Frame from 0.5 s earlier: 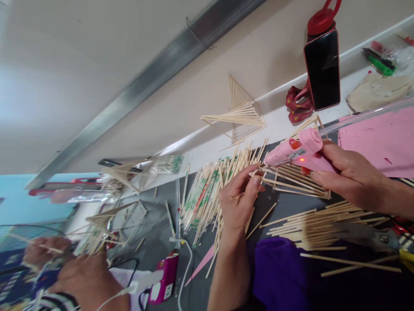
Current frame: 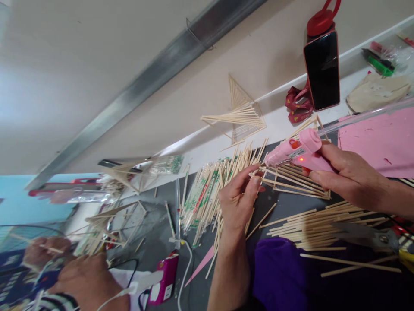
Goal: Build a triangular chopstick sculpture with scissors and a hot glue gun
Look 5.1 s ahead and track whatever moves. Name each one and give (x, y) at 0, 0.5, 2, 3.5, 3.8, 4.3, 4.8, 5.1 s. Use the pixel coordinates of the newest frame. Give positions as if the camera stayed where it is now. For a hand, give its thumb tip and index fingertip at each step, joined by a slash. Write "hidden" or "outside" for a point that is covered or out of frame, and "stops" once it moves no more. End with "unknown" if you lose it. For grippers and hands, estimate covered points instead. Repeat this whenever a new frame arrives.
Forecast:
pink hot glue gun: (301, 149) (307, 143) (300, 153) (310, 138) (309, 140) (309, 141) (333, 113) outside
left hand: (256, 177)/(258, 166) (257, 177)/(258, 166) (257, 176)/(260, 166) (260, 178)/(257, 158) (260, 175)/(263, 162) (257, 174)/(259, 163) (259, 171)/(262, 162) (262, 170)/(259, 155)
right hand: (307, 170)/(300, 158) (312, 165)/(303, 154) (308, 172)/(296, 159) (324, 162)/(312, 151) (322, 165)/(311, 155) (324, 165)/(316, 158) (353, 151)/(342, 140) outside

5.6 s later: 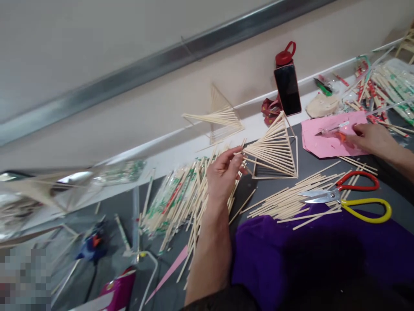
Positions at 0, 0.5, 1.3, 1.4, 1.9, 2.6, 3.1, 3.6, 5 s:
right hand: (340, 137)/(359, 141) (265, 152)/(262, 157) (248, 152)/(249, 154) (249, 152)/(249, 155) (258, 145)/(257, 150) (240, 156)/(245, 154) (250, 149)/(250, 149) (248, 158)/(244, 155) (289, 180)/(293, 185)

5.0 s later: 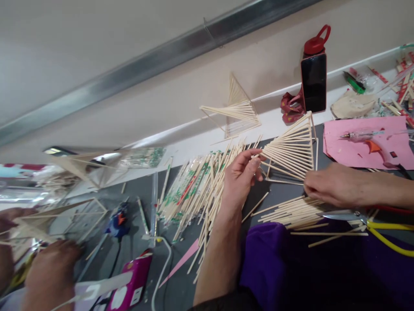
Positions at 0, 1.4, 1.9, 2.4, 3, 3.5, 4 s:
right hand: (310, 190)/(314, 196) (321, 160)/(317, 162) (316, 181)/(317, 182) (313, 182)/(316, 184) stops

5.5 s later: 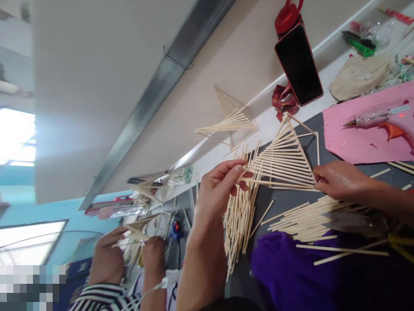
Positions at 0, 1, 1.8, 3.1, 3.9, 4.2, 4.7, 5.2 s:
wooden chopstick: (261, 219) (261, 219) (261, 219) (261, 219) (261, 235) (288, 247) (282, 208) (268, 181)
left hand: (244, 165)/(246, 163) (253, 168)/(248, 167) (248, 161)/(249, 164) (265, 189)/(263, 183) (269, 223)/(268, 220) (305, 237)/(301, 233) (258, 214)/(261, 209) (234, 181)/(227, 168)
right hand: (319, 182)/(320, 186) (320, 182)/(320, 185) (321, 182)/(320, 185) (320, 179)/(326, 183) (317, 188)/(317, 193) (311, 225)/(304, 220) (310, 194)/(316, 196) (285, 178)/(285, 179)

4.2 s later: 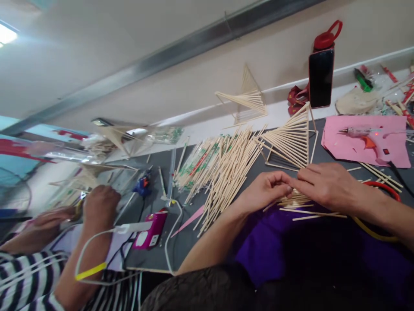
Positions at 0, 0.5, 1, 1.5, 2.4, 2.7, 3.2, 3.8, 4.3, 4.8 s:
wooden chopstick: (279, 195) (283, 167) (275, 148) stops
left hand: (293, 191)/(289, 192) (262, 168)/(263, 167) (246, 142)/(243, 130) (251, 147)/(251, 136) (253, 147)/(252, 137) stops
right hand: (300, 184)/(294, 184) (305, 163)/(306, 170) (288, 151)/(285, 154) (283, 152)/(282, 157) (283, 157)/(280, 160) stops

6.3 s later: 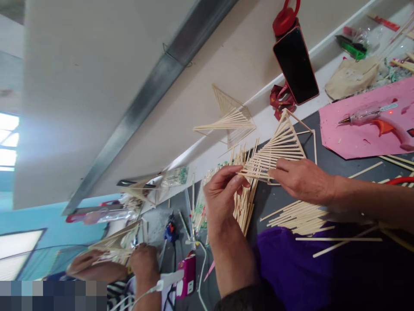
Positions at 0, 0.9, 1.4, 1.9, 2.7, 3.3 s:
wooden chopstick: (268, 178) (275, 175) (273, 175) (273, 175) (273, 174) (260, 171)
right hand: (280, 178)/(274, 179) (296, 165)/(293, 172) (300, 172)/(296, 177) (299, 171)/(296, 178) (285, 177)/(286, 173) (256, 172)/(259, 167)

